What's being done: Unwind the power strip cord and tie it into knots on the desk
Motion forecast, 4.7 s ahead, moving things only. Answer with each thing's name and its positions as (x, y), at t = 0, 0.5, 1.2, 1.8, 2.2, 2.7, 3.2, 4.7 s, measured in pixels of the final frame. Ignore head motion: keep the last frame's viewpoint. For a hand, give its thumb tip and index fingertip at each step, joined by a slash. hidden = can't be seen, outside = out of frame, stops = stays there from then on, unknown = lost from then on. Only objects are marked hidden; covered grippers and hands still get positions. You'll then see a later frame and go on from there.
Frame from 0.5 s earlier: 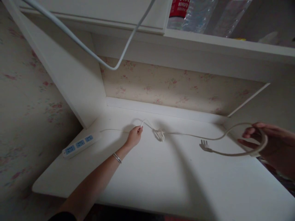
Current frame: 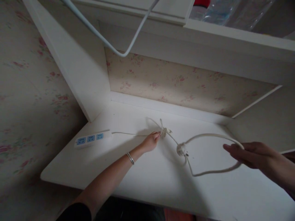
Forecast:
white power strip with blue sockets and cord: (91, 139) (98, 139) (98, 139) (98, 139) (99, 142) (98, 142) (99, 140) (91, 135)
left hand: (161, 136)/(164, 136) (157, 143)/(161, 141) (128, 130)/(131, 134) (120, 130)/(122, 128) (123, 134)/(123, 132) (123, 133)/(124, 133) (128, 136)/(128, 137) (125, 130)/(127, 128)

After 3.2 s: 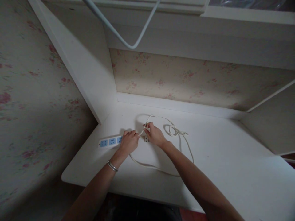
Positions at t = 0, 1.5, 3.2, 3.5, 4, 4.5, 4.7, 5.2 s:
white power strip with blue sockets and cord: (112, 142) (103, 137) (104, 136) (109, 139) (106, 139) (109, 142) (111, 143) (112, 143)
left hand: (139, 136)/(139, 137) (136, 131)/(138, 128) (153, 124)/(152, 126) (157, 129)/(159, 130) (144, 140)/(144, 139) (146, 138)/(147, 139) (143, 134)/(145, 134) (146, 136)/(147, 135)
right hand: (145, 131)/(145, 128) (229, 149)/(223, 145) unknown

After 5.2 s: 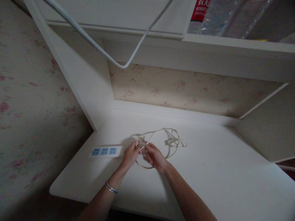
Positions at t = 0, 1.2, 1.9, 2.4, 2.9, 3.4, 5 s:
white power strip with blue sockets and cord: (105, 151) (109, 151) (101, 146) (103, 146) (100, 144) (98, 143) (102, 146)
left hand: (141, 143)/(142, 142) (140, 153)/(138, 154) (134, 146)/(130, 147) (161, 153)/(162, 150) (147, 139)/(141, 146) (140, 132)/(137, 140) (143, 152)/(146, 150)
right hand: (146, 147)/(145, 147) (142, 153)/(139, 155) (220, 156)/(222, 161) (180, 146)/(180, 153) (196, 146)/(201, 155) (227, 158)/(217, 157) (141, 151)/(142, 158)

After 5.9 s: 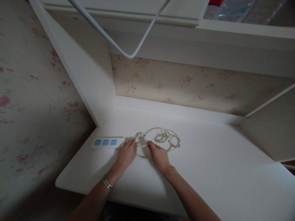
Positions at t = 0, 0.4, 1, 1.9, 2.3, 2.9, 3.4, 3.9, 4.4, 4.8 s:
white power strip with blue sockets and cord: (106, 142) (109, 141) (111, 139) (108, 133) (108, 136) (116, 142) (118, 143) (119, 143) (121, 144) (117, 140)
left hand: (136, 144)/(136, 139) (140, 147)/(138, 146) (135, 147)/(138, 145) (136, 141)/(135, 144) (138, 137)/(134, 142) (144, 141)/(145, 142) (146, 138)/(148, 144) (147, 143)/(150, 146) (150, 144)/(150, 148) (150, 146)/(148, 152)
right hand: (149, 147)/(148, 145) (144, 145)/(142, 141) (139, 150)/(139, 154) (220, 144)/(224, 151) (212, 182)/(210, 181) (154, 141)/(153, 149) (147, 145)/(143, 149) (162, 139)/(157, 138) (152, 143)/(151, 146) (170, 137)/(173, 143)

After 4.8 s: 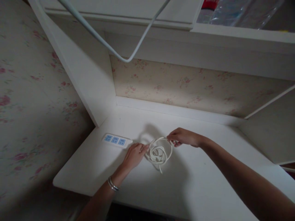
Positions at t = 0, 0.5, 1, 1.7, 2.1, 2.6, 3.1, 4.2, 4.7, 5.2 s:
white power strip with blue sockets and cord: (115, 140) (111, 137) (112, 140) (114, 146) (115, 147) (115, 147) (115, 147) (115, 157) (113, 158) (114, 155)
left hand: (147, 146)/(145, 152) (141, 141)/(140, 144) (141, 141)/(143, 141) (137, 140)/(137, 143) (138, 142)/(138, 145) (141, 142)/(138, 144) (139, 142)/(138, 138) (137, 142)/(139, 141) (138, 139)/(139, 141) (141, 143)/(143, 138)
right hand: (167, 138)/(170, 144) (211, 154)/(204, 155) (173, 180)/(170, 181) (144, 150)/(144, 156) (139, 142)/(138, 144) (153, 138)/(151, 136) (153, 146)/(152, 143) (144, 150)/(138, 145) (143, 144)/(144, 146) (144, 144)/(145, 139)

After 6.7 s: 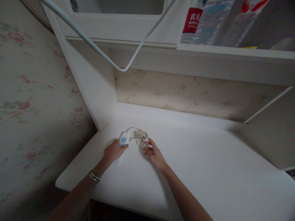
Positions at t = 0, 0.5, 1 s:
white power strip with blue sockets and cord: (122, 146) (125, 128) (126, 118)
left hand: (127, 145)/(121, 144) (130, 128)/(123, 128) (129, 118)/(125, 118)
right hand: (146, 148)/(148, 138) (146, 158)/(146, 151) (148, 158)/(145, 157)

